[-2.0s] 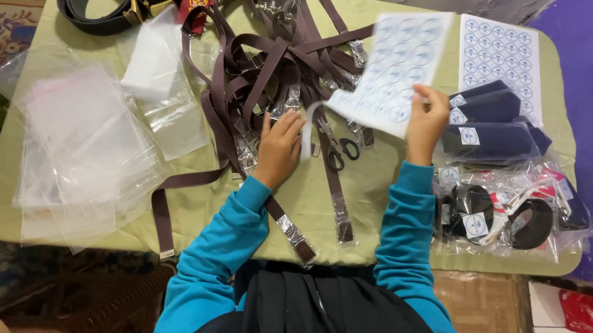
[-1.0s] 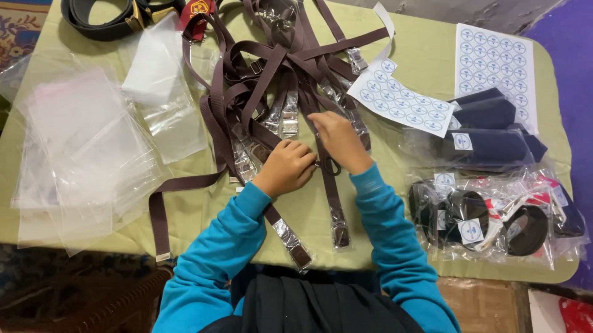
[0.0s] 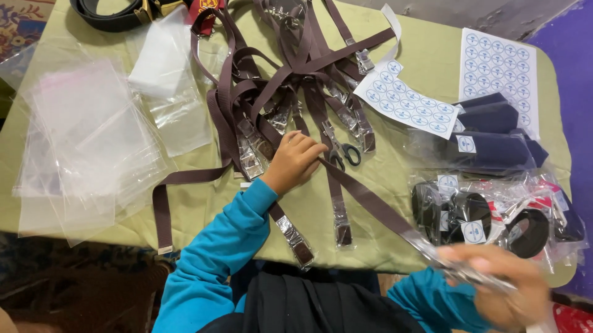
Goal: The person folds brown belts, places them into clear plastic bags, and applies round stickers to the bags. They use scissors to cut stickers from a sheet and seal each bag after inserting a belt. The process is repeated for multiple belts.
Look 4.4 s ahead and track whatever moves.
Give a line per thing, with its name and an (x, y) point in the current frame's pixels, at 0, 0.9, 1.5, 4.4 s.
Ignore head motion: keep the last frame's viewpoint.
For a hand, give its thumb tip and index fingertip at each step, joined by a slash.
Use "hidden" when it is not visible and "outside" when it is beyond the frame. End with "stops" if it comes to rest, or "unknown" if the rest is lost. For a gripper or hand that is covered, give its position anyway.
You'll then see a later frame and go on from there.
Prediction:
brown belt with silver buckle: (357, 190) (329, 120) (315, 132) (370, 192)
left hand: (319, 156)/(324, 149) (340, 136)/(346, 98) (267, 74)/(264, 47) (261, 45)/(275, 47)
right hand: (469, 277)/(475, 263) (324, 175)/(344, 126) (380, 197)/(381, 186) outside

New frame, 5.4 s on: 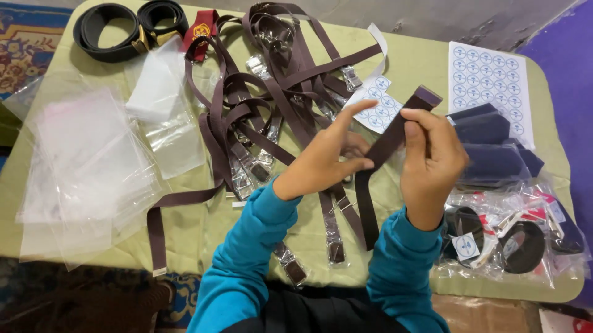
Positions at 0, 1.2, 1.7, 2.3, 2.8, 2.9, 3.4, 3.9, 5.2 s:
brown belt with silver buckle: (375, 157) (377, 135) (376, 119) (351, 159) (290, 120) (288, 116) (349, 142) (360, 124) (340, 140)
left hand: (372, 169)/(372, 101) (366, 163)/(360, 135) (372, 153)/(369, 150) (282, 99)/(285, 92) (253, 82)/(257, 79) (253, 80)/(257, 78) (348, 166)/(369, 113) (348, 132)/(354, 150) (332, 145)/(342, 129)
right hand: (410, 120)/(405, 115) (395, 123)/(389, 102) (380, 118)/(370, 98) (400, 148)/(386, 135) (325, 147)/(321, 139) (327, 141)/(324, 141) (346, 140)/(354, 124) (390, 145)/(365, 105) (350, 134)/(339, 136)

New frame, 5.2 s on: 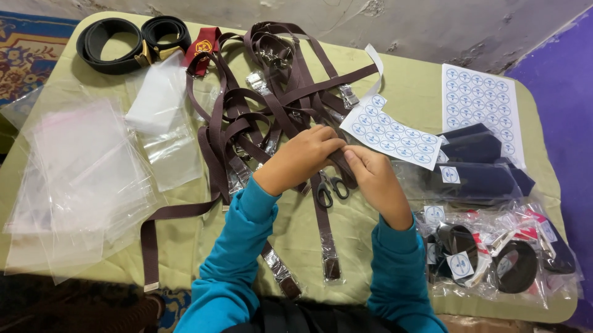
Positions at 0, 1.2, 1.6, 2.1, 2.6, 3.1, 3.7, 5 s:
brown belt with silver buckle: (339, 157) (365, 139) (344, 162) (353, 159) (351, 159) (344, 160) (323, 147) (317, 137)
left hand: (331, 162)/(341, 147) (348, 160)/(358, 146) (345, 173)/(354, 147) (339, 173)/(354, 150) (347, 178)/(346, 135) (351, 183)/(356, 147) (342, 147)/(321, 136) (328, 143)/(323, 131)
right hand: (349, 152)/(338, 153) (375, 142)/(358, 129) (347, 167)/(347, 152) (371, 166)/(363, 149) (370, 165)/(350, 154) (356, 166)/(340, 157) (325, 162)/(332, 127) (323, 171)/(330, 169)

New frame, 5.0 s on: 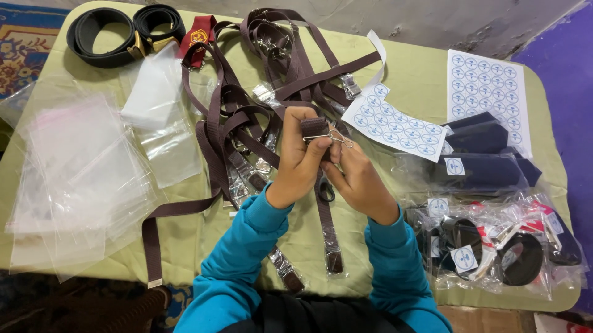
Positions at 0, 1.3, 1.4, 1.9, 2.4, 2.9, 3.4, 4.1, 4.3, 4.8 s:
brown belt with silver buckle: (316, 130) (322, 130) (322, 130) (322, 130) (315, 132) (358, 108) (346, 111) (317, 121) (312, 128) (310, 135)
left hand: (327, 136)/(322, 123) (332, 137)/(329, 125) (332, 137)/(329, 125) (331, 137)/(328, 125) (321, 116)/(324, 108) (324, 124)/(318, 158) (314, 109)/(321, 99) (309, 104)/(320, 99) (303, 107)/(316, 105) (301, 111)/(310, 111)
right hand: (323, 164)/(330, 162) (316, 166)/(323, 168) (318, 167)/(326, 169) (316, 168)/(324, 168) (316, 164)/(319, 153) (342, 131)/(338, 127) (323, 129)/(326, 123) (306, 139)/(308, 143) (305, 146)/(314, 137) (300, 154)/(314, 141)

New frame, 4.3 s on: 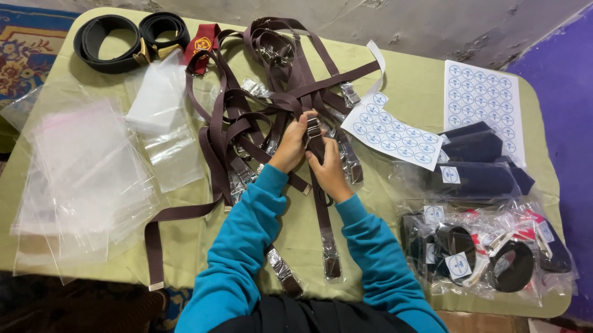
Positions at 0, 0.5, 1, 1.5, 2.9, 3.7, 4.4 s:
brown belt with silver buckle: (313, 134) (311, 141) (311, 140) (308, 146) (317, 159) (305, 160) (322, 166)
left hand: (304, 114)/(317, 112) (303, 118)/(312, 118) (300, 118)/(315, 118) (301, 122)/(312, 125) (329, 138)/(338, 166) (304, 132)/(315, 126) (327, 195)/(338, 182)
right hand: (306, 152)/(316, 143) (301, 160)/(315, 146) (309, 157)/(317, 142) (308, 159)/(310, 145) (318, 158)/(320, 136) (320, 189)/(313, 171) (333, 163)/(341, 148)

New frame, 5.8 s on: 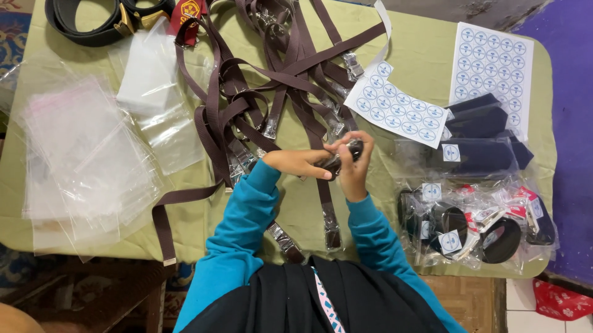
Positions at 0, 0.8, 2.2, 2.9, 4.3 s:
brown belt with silver buckle: (343, 157) (351, 165) (351, 170) (342, 172) (332, 167)
clear plastic bag: (170, 134) (169, 128) (300, 131) (311, 179) (274, 96)
left hand: (331, 177)/(343, 159) (168, 130)/(147, 125) (293, 170)/(310, 111) (339, 179)/(333, 141) (328, 147)/(313, 134)
right hand: (344, 143)/(353, 133) (347, 153)/(357, 142) (343, 158)/(348, 143) (323, 169)/(336, 151) (334, 177)/(345, 152)

